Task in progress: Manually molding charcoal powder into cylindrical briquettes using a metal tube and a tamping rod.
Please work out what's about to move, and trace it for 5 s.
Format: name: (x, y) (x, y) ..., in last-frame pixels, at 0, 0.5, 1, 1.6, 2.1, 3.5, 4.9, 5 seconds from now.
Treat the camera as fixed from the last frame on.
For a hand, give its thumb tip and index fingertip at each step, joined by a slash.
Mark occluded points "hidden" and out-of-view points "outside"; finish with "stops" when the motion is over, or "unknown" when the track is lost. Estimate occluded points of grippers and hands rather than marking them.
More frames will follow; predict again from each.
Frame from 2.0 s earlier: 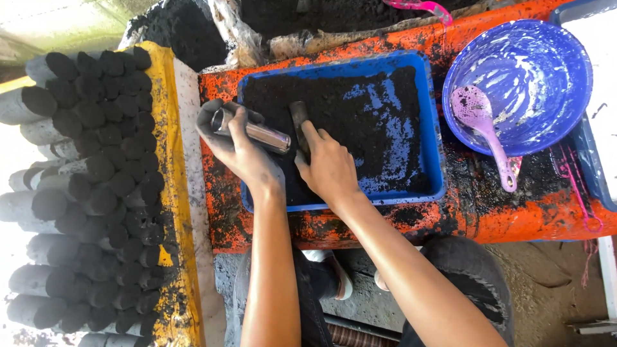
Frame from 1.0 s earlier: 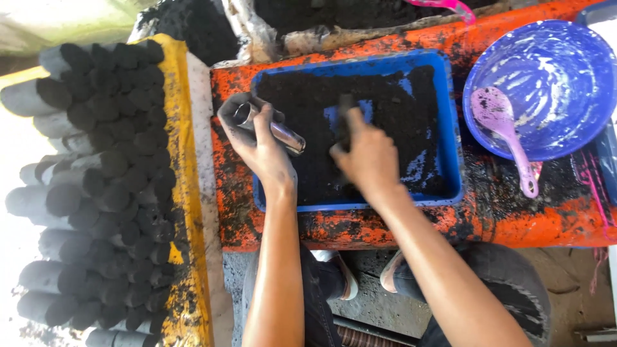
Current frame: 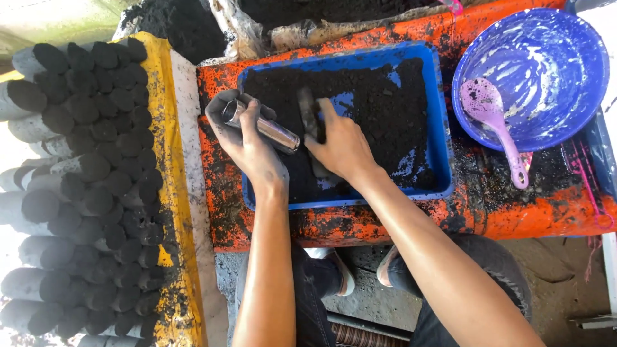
dark tamping rod: (314, 133) (323, 116) (334, 116) (305, 119) (329, 148) (332, 118) (307, 127) (316, 130)
right hand: (307, 139)/(320, 103) (314, 115)/(325, 86) (324, 119)/(331, 92) (296, 121)/(308, 94) (319, 168)/(332, 120) (323, 122)/(336, 95) (298, 133)/(315, 95) (308, 133)/(324, 100)

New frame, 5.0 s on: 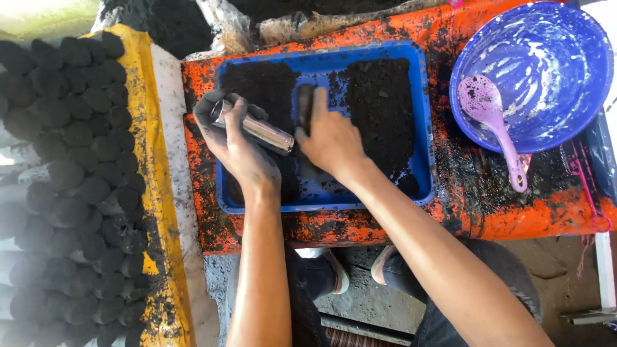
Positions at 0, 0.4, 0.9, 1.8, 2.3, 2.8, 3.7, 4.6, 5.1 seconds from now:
shiny metal tube mold: (255, 126) (268, 123) (261, 108) (346, 121) (365, 125) (368, 117) (361, 124) stops
dark tamping rod: (307, 130) (357, 121) (314, 121) (308, 120) stops
left hand: (238, 97)/(219, 92) (270, 95)/(245, 77) (281, 105)/(261, 79) (366, 123)/(340, 96) (385, 123)/(357, 102) (384, 120)/(361, 92) (374, 141)/(348, 113) (370, 141)/(344, 111) (368, 143)/(347, 113)
right hand: (298, 133)/(316, 99) (339, 129)/(365, 95) (310, 131)/(321, 105) (366, 134)/(370, 124) (411, 37)/(392, 67) (415, 40)/(387, 71) (377, 121)/(367, 95) (405, 168)/(401, 161) (392, 113)/(380, 100)

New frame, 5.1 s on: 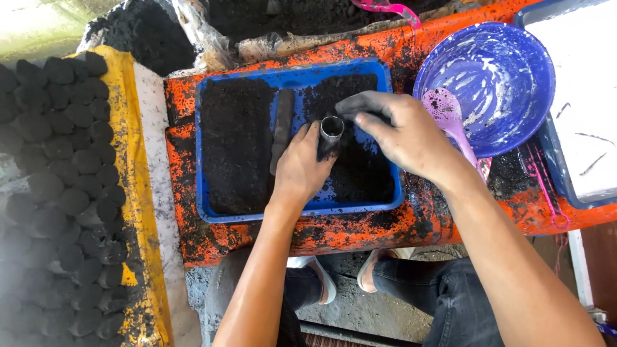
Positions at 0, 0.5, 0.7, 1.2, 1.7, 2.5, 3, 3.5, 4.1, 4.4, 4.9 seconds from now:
shiny metal tube mold: (331, 133) (324, 135) (323, 134) (324, 133) (324, 134) (321, 135) (322, 133) (320, 134) (318, 137) stops
right hand: (351, 119)/(341, 108) (330, 205)/(328, 191) (325, 196)/(325, 191) (367, 68)/(359, 79) (338, 100)/(328, 91) (317, 210)/(314, 200) (368, 79)/(358, 99) (353, 83)/(337, 107) (333, 197)/(346, 189) (339, 180)/(343, 191) (346, 73)/(322, 97)

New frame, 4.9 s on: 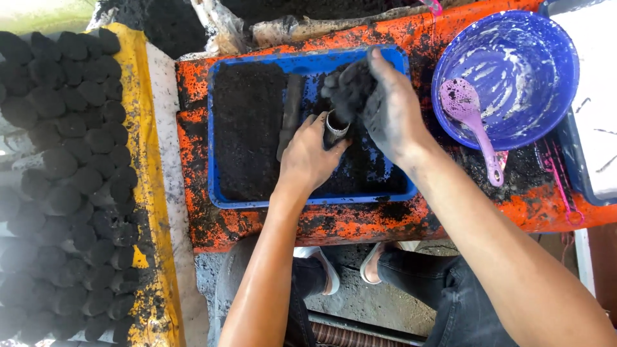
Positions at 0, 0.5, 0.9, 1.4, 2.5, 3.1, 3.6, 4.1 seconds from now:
shiny metal tube mold: (335, 127) (336, 127) (335, 124) (334, 123) (332, 130) (338, 146) (340, 138) (344, 137)
dark tamping rod: (291, 116) (291, 116) (291, 116) (291, 116) (291, 116) (290, 118) (362, 37) (387, 91)
left hand: (347, 140)/(332, 117) (349, 141)/(326, 119) (348, 140)/(325, 125) (346, 137)/(322, 126) (346, 146)/(321, 136) (342, 161)/(338, 141) (345, 159)/(340, 144) (349, 155)/(342, 135)
right hand: (376, 57)/(347, 82) (351, 131)/(348, 100) (347, 194)/(352, 187) (368, 139)/(370, 164) (371, 125)/(376, 113) (311, 106)/(281, 97) (349, 77)/(356, 48) (423, 34)/(395, 65)

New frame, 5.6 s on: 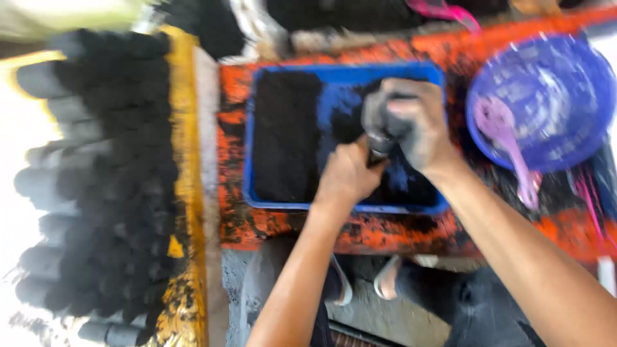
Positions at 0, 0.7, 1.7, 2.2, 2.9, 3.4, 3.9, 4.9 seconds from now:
shiny metal tube mold: (378, 148) (390, 153) (386, 155) (381, 156) (415, 172) (373, 187) (383, 191) (453, 179)
dark tamping rod: (390, 120) (412, 145) (401, 151) (398, 154) (482, 209) (406, 245) (402, 243) (439, 240)
left hand: (386, 163)/(371, 143) (395, 167)/(381, 154) (390, 172)/(380, 142) (390, 171)/(381, 149) (373, 151)/(361, 126) (379, 142)/(381, 148) (402, 164)/(391, 168) (392, 167)/(362, 124)
right hand: (386, 106)/(385, 125) (399, 145)/(463, 151) (401, 173)/(417, 145) (397, 172)/(385, 144) (486, 213)/(496, 191) (393, 262)/(416, 245) (389, 257)/(399, 264) (442, 228)/(421, 238)

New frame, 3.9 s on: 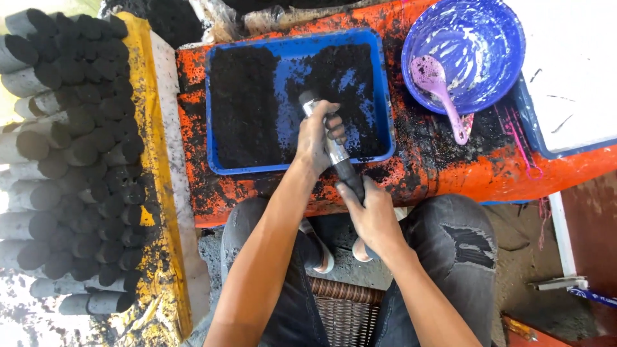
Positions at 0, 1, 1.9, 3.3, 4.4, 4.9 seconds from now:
shiny metal tube mold: (326, 133) (378, 110) (406, 107) (401, 113) (338, 146) (328, 131)
dark tamping rod: (349, 177) (375, 164) (389, 164) (389, 166) (356, 203) (356, 200)
cylindrical charcoal briquette: (307, 97) (305, 97) (254, 176) (43, 328) hidden hidden
left hand: (338, 106)/(330, 112) (329, 109)/(301, 76) (270, 208)/(251, 139) (48, 346)/(10, 323) (341, 117)/(323, 110) (325, 107)/(311, 108)
right hand: (338, 189)/(351, 199) (375, 153)/(362, 167) (397, 141)/(380, 160) (387, 151)/(377, 164) (347, 203)/(352, 221) (355, 212)/(348, 238)

